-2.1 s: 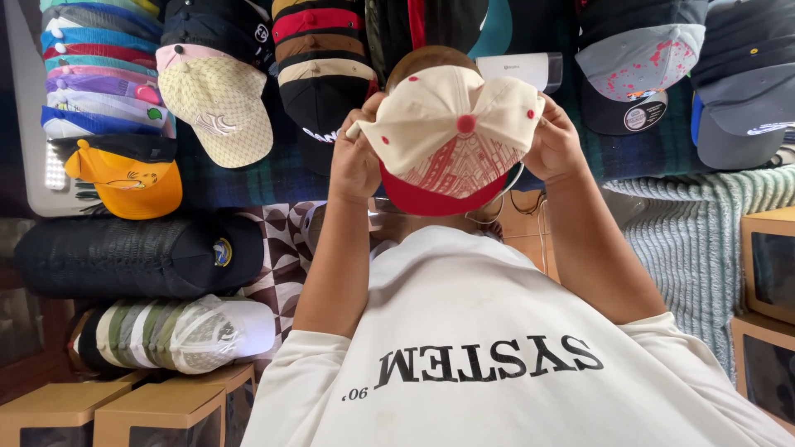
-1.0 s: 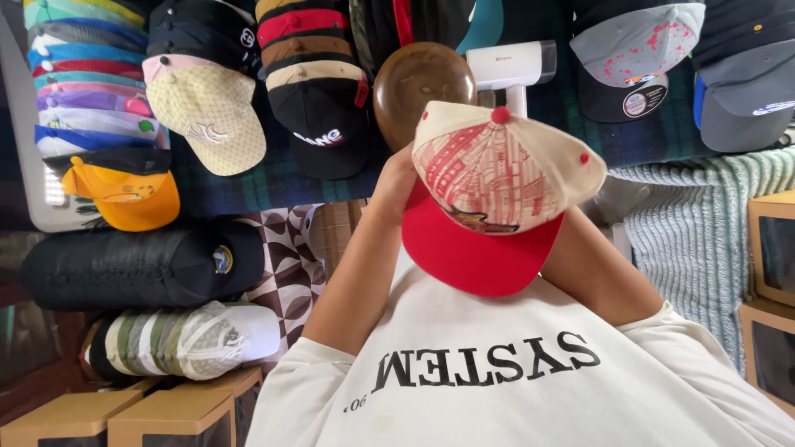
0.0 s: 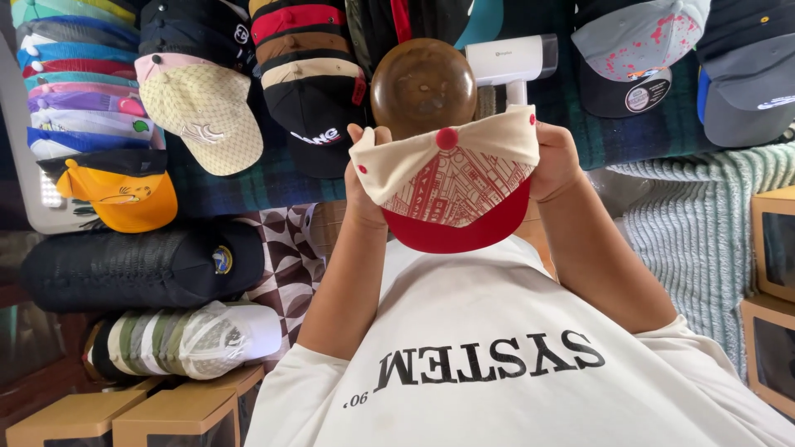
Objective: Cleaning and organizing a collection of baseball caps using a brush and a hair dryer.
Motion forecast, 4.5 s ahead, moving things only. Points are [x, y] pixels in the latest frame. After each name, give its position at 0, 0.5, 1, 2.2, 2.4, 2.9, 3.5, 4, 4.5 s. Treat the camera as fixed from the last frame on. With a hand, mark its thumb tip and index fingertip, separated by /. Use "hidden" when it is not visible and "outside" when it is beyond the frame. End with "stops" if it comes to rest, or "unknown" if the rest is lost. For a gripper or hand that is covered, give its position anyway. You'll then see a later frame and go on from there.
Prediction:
cream cap with red brim: [450, 181] [480, 159] [460, 157] [614, 117] [639, 96] [629, 76] [630, 75] [631, 69] [637, 70]
left hand: [354, 134]/[384, 159] [394, 120]/[422, 150] [370, 120]/[403, 141] [561, 84]/[569, 99] [606, 85]/[600, 86] [593, 80]/[579, 75] [604, 80]/[583, 70] [615, 69]/[588, 61] [600, 69]/[569, 51]
right hand: [517, 128]/[506, 136] [521, 117]/[499, 125] [527, 110]/[491, 120] [669, 122]/[659, 116] [690, 103]/[688, 87] [673, 78]/[686, 57] [672, 76]/[690, 44] [673, 79]/[688, 40] [698, 74]/[719, 39]

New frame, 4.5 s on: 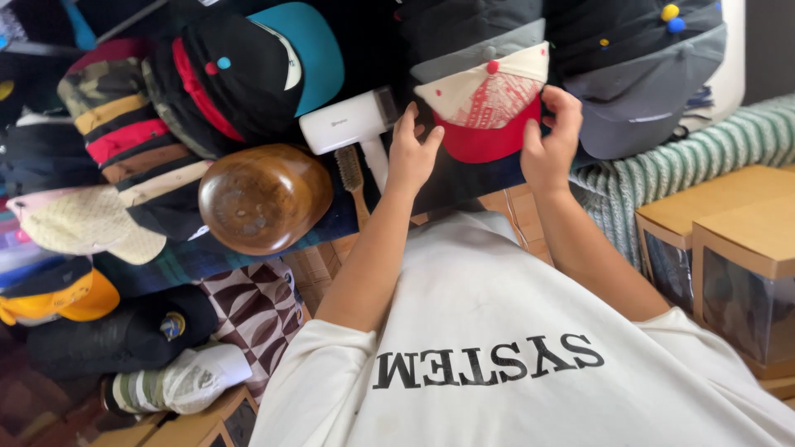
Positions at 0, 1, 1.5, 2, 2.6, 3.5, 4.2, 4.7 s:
black cap with teal brim: [273, 67] [275, 54] [291, 85] [335, 191] [275, 218] [277, 206] [253, 221] [276, 205]
left hand: [438, 127]/[412, 103] [271, 82]/[229, 53] [222, 82]/[230, 60] [344, 190]/[342, 165] [198, 217]/[190, 200] [252, 134]/[255, 135] [182, 206]/[194, 183] [278, 259]/[260, 226]
right hand: [533, 125]/[542, 91] [335, 38]/[348, 30] [375, 93]/[374, 85] [353, 175]/[353, 159] [346, 212]/[345, 198] [313, 256]/[327, 234] [360, 233]/[363, 227] [366, 206]/[368, 197]

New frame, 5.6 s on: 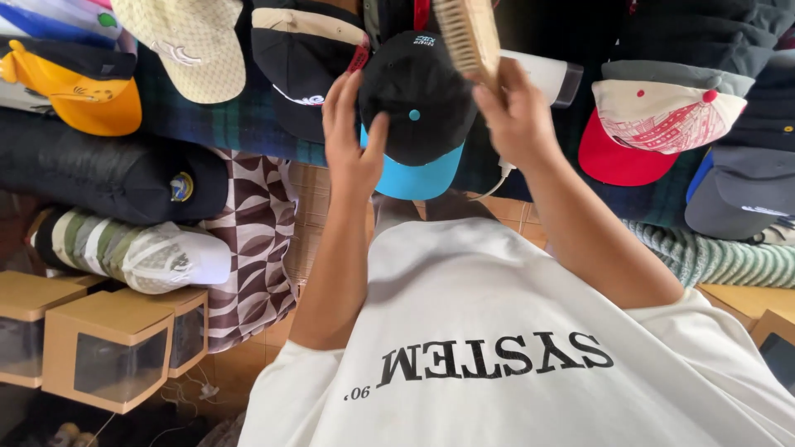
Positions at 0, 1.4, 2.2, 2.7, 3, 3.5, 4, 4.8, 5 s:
black cap with teal brim: [416, 112] [426, 117] [434, 130] [434, 130] [427, 106] [418, 116] [404, 112] [400, 106] [406, 105]
wooden brush: [472, 47] [437, 32] [421, 77] [368, 114] [409, 138] [473, 175] [461, 23] [378, 118] [451, 10]
left hand: [382, 115]/[362, 78] [384, 160]/[368, 164] [381, 169]/[378, 169] [380, 166]/[372, 164] [372, 166]/[369, 163] [370, 170]/[368, 163] [389, 167]/[347, 119] [385, 166]/[345, 133] [384, 169]/[342, 134]
right hand: [477, 92]/[483, 82] [463, 73]/[465, 57] [442, 44]/[451, 47] [362, 111]/[385, 103] unknown

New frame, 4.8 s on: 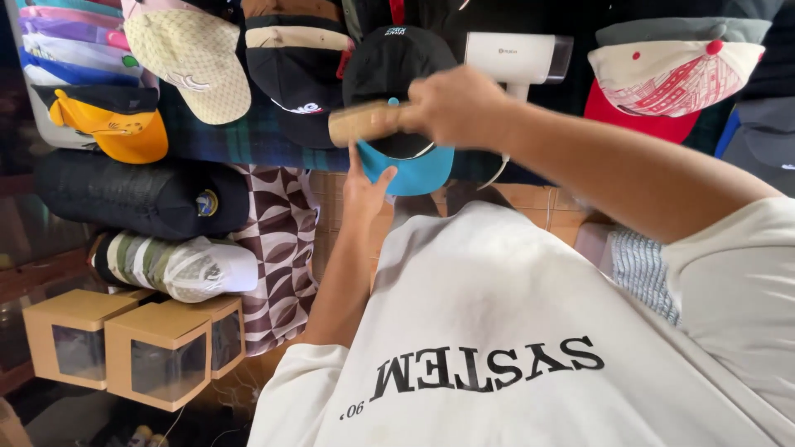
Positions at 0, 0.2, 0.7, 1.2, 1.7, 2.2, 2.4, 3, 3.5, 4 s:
black cap with teal brim: [400, 107] [406, 105] [414, 107] [421, 105] [422, 110] [408, 130] [413, 129] [415, 130] [409, 122] [411, 125]
wooden brush: [375, 122] [436, 7] [467, 15] [489, 111] [476, 149] [467, 140] [417, 215] [379, 230] [450, 113] [432, 123]
left hand: [392, 167]/[352, 139] [391, 170]/[349, 140] [378, 55]/[372, 30] [413, 59]/[416, 31] [411, 60]/[416, 31] [425, 69]/[416, 62] [425, 68]/[422, 51] [420, 63]/[427, 30] [413, 63]/[424, 31] [412, 61]/[421, 30]
right hand: [421, 106]/[397, 105] [465, 41]/[451, 12] [492, 44]/[485, 8] [509, 125]/[504, 100] [483, 178]/[489, 150] [452, 161]/[477, 139] [411, 240]/[431, 219] [379, 254]/[397, 232] [433, 158]/[431, 147] [423, 170]/[428, 151]

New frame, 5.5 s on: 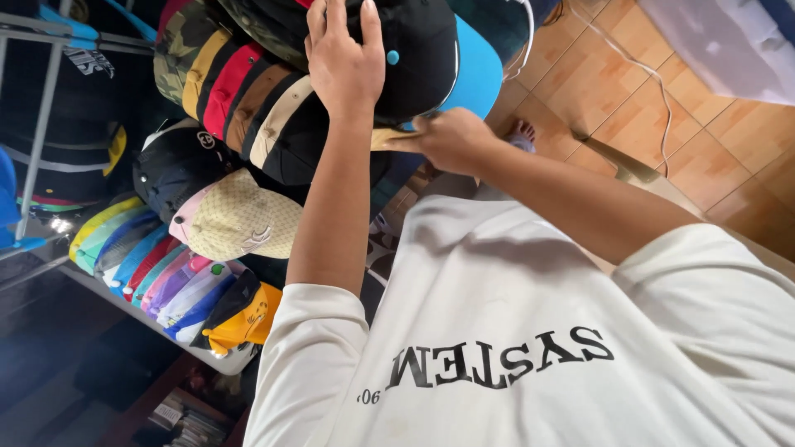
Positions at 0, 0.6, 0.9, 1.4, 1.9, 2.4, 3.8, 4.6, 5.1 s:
black cap with teal brim: [420, 60] [411, 65] [406, 61] [393, 62] [395, 70] [399, 62] [405, 71] [410, 67] [412, 60]
wooden brush: [397, 139] [418, 34] [440, 32] [405, 8] outside [411, 19] [420, 146] [482, 16] [537, 43]
left hand: [367, 12]/outside [352, 9]/outside [339, 65]/[309, 33] [383, 111]/[331, 92] [382, 111]/[332, 93] [386, 109]/[337, 91] [391, 115]/[340, 99] [422, 129]/[422, 114] [423, 122]/[429, 113]
right hand: [436, 140]/[392, 145] [458, 75]/[444, 41] [491, 58]/[471, 32] [434, 3]/[432, 18] [409, 17]/outside [459, 39]/[435, 12] [459, 164]/[424, 152] [498, 65]/[492, 29] [563, 71]/[550, 47]

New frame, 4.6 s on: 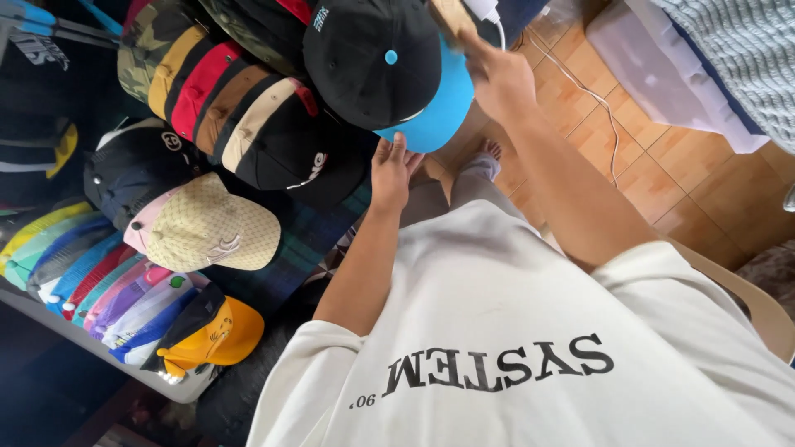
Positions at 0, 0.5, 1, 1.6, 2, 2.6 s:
wooden brush: [457, 22] [509, 50] [296, 25] outside outside outside
white hair dryer: [483, 7] [483, 7] [483, 7] [483, 7] [483, 7] outside
left hand: [399, 129]/[398, 116] [401, 121]/[406, 114] [400, 122]/[410, 131] [400, 125]/[407, 129] [398, 127]/[403, 132] [392, 125]/[397, 125]
right hand: [472, 69]/[467, 34] [532, 76]/[520, 54] outside/[290, 10] outside outside outside

